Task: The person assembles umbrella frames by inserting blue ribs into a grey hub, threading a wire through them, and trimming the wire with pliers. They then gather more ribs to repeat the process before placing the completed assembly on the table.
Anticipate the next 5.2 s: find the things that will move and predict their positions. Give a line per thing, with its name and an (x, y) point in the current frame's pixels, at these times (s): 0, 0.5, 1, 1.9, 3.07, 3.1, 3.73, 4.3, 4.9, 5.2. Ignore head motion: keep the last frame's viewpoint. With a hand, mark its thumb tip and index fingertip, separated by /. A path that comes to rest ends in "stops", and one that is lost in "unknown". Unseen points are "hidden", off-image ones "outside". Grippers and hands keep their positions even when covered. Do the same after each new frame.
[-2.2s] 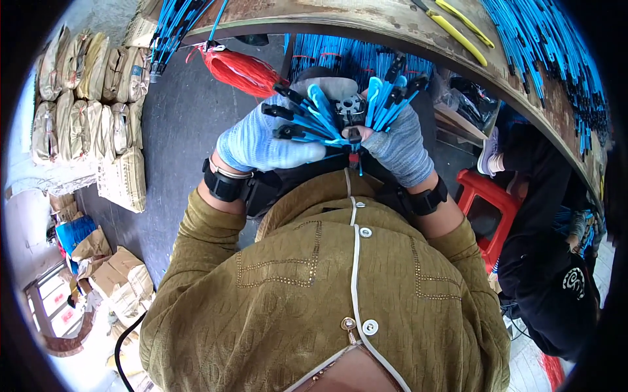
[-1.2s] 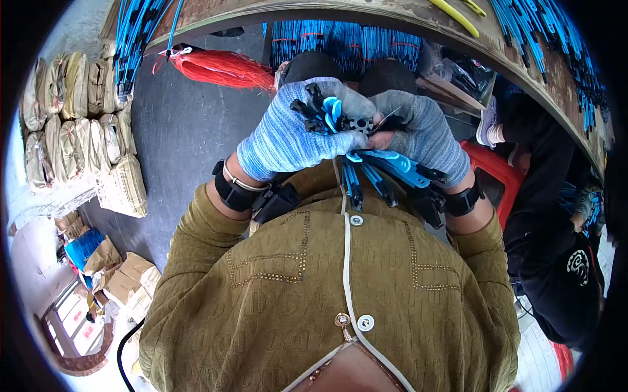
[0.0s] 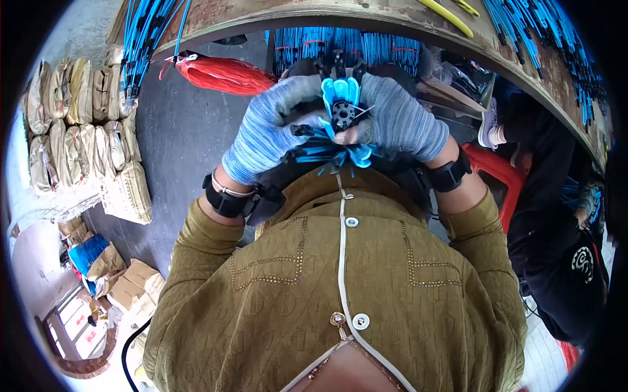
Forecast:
blue umbrella frame with grey hub: (342, 118) (346, 119) (353, 109) (347, 109) (346, 110) (345, 109) (344, 109) (297, 93) (303, 95) (313, 107)
yellow-handled pliers: (446, 12) (446, 12) (446, 12) (446, 12) (446, 12) (446, 12) (446, 12) (446, 12) outside (489, 65)
left hand: (323, 125)/(321, 84) (348, 145)/(333, 112) (352, 127)/(349, 99) (362, 132)/(347, 92) (367, 124)/(360, 104) (368, 125)/(361, 105) (369, 122)/(363, 108) (329, 103)/(317, 90) (332, 112)/(322, 93) (339, 127)/(332, 105)
right hand: (342, 141)/(331, 89) (347, 135)/(375, 78) (353, 128)/(371, 96) (351, 133)/(348, 94) (359, 129)/(361, 105) (360, 128)/(362, 104) (376, 123)/(371, 101) (344, 351)/(302, 248) outside (475, 82)/(446, 30)

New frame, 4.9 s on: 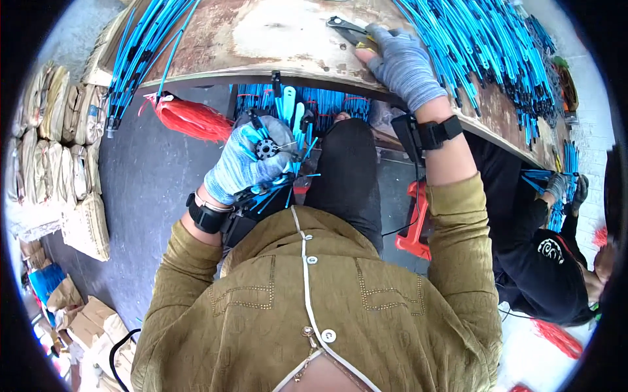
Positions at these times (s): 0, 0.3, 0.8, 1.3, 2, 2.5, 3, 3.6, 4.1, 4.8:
blue umbrella frame with grey hub: (269, 150) (275, 160) (283, 159) (280, 158) (277, 157) (282, 162) (283, 161) (283, 164) (272, 167) (295, 143)
yellow-handled pliers: (363, 39) (423, 115) (357, 151) (351, 156) (340, 163) (340, 177) (338, 176) (336, 182) (322, 183) (367, 160)
left hand: (292, 165)/(284, 148) (298, 177)/(292, 158) (307, 181)/(311, 149) (305, 179)/(310, 144) (300, 176)/(304, 145) (303, 187)/(312, 156) (303, 187)/(312, 155) (305, 190)/(311, 157) (296, 191)/(300, 161) (312, 174)/(317, 141)
right hand: (371, 49)/(380, 31) (408, 134)/(390, 88) (367, 144)/(344, 142) (356, 155)/(341, 146) (362, 171)/(343, 145) (347, 222)/(334, 170) (361, 216)/(338, 172) (354, 223)/(338, 169) (342, 195)/(330, 163) (391, 167)/(365, 141)

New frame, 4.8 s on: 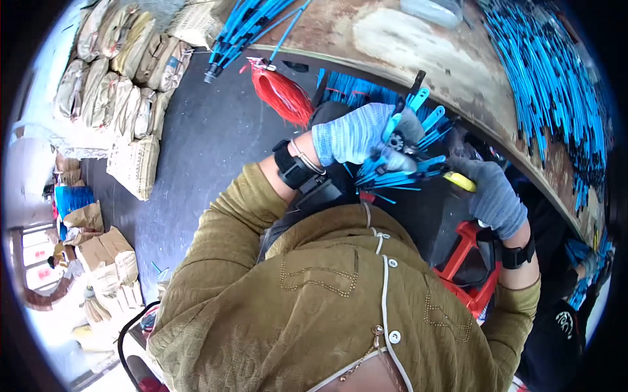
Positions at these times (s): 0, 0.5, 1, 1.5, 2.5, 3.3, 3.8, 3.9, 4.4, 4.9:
blue umbrella frame with grey hub: (397, 143) outside outside (271, 22) stops
yellow-handled pliers: (453, 176) (498, 90) (495, 59) stops
bunch of blue ribs with black tips: hidden hidden hidden hidden (445, 37) (441, 70) (436, 71) (433, 67) (443, 58) (431, 73)
left hand: (402, 175)/(412, 148) outside (304, 7)/outside (427, 74)/(434, 47) outside/(469, 5) (431, 41)/(443, 39) (431, 34)/(445, 35) (429, 31)/(446, 34) (445, 35)/(452, 29) (433, 54)/(444, 48)
right hand: (462, 192)/(447, 162) (482, 128)/(497, 107) (484, 69)/(488, 60) (500, 47)/(503, 53) (474, 62)/(471, 67) (522, 29)/(530, 29) (530, 10)/(531, 4) (508, 33)/(493, 26) (484, 65)/(484, 67) (503, 69)/(505, 70)

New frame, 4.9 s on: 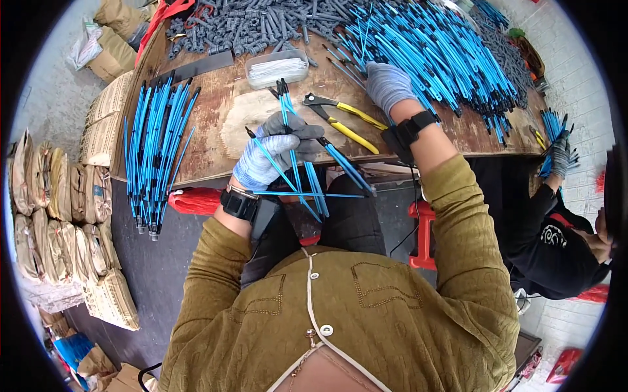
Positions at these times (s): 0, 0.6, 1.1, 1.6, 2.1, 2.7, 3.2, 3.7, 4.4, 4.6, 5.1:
bunch of blue ribs with black tips: (298, 149) (301, 138) (296, 146) (296, 147) (300, 136) (296, 146) (296, 136) (284, 141) (299, 132) (293, 135) (290, 136)
left hand: (292, 133)/(301, 116) (275, 112)/(292, 99) (265, 133)/(289, 123) (275, 114)/(288, 106) (282, 118)/(295, 107) (278, 119)/(291, 109) (271, 122)/(290, 113) (272, 121)/(282, 114) (273, 109)/(286, 100) (277, 129)/(288, 115) (278, 128)/(284, 112)
right hand: (371, 78)/(374, 77) (328, 136)/(338, 122) (381, 73)/(383, 69) (370, 66)/(364, 49) (362, 72)/(368, 65) (382, 71)/(371, 74) (337, 111)/(340, 103) (361, 65)/(371, 62) (328, 141)/(333, 133) (370, 44)/(374, 42) (390, 32)/(391, 23)

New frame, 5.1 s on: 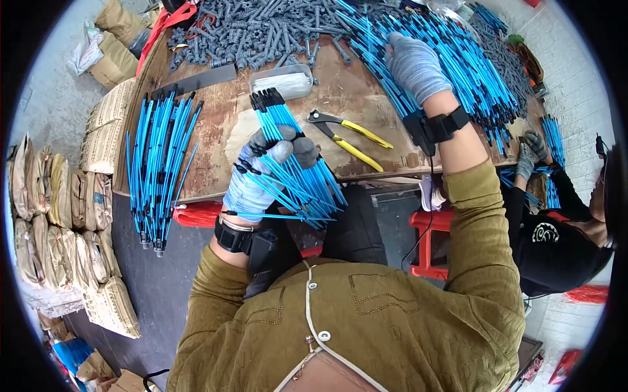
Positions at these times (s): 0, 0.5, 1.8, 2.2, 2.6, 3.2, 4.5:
yellow-handled pliers: (346, 134) (346, 134) (346, 134) (338, 134) (363, 127) stops
bunch of blue ribs with black tips: (294, 159) (289, 170) (296, 225) (277, 202) (290, 197) (275, 189) (278, 192)
left hand: (283, 151)/(288, 135) (273, 158)/(280, 140) (294, 226)/(297, 200) (284, 188)/(281, 167) (305, 194)/(306, 177) (283, 185)/(288, 174) (285, 192)/(291, 182)
right hand: (393, 47)/(393, 38) (373, 92)/(375, 87) (321, 233)/(337, 222) (338, 142)/(341, 122) (290, 173)/(271, 137) (287, 76)/(284, 69) (274, 172)/(270, 153)

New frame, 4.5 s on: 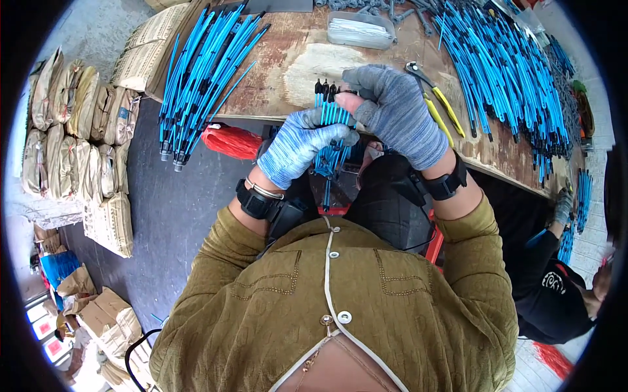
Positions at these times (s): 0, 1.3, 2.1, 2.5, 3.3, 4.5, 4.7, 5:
thin metal wire: (343, 93) (369, 99) (368, 100) (367, 106) (367, 100) (360, 90) stops
left hand: (344, 132)/(351, 124) (347, 128)/(353, 121) (349, 129)/(354, 117) (351, 132)/(356, 119) (346, 121)/(355, 115) stops
right hand: (343, 104)/(343, 85) (397, 112)/(379, 91) (394, 111)/(378, 92) (388, 109)/(372, 92) (388, 105)/(370, 85) (378, 98)/(360, 82) stops

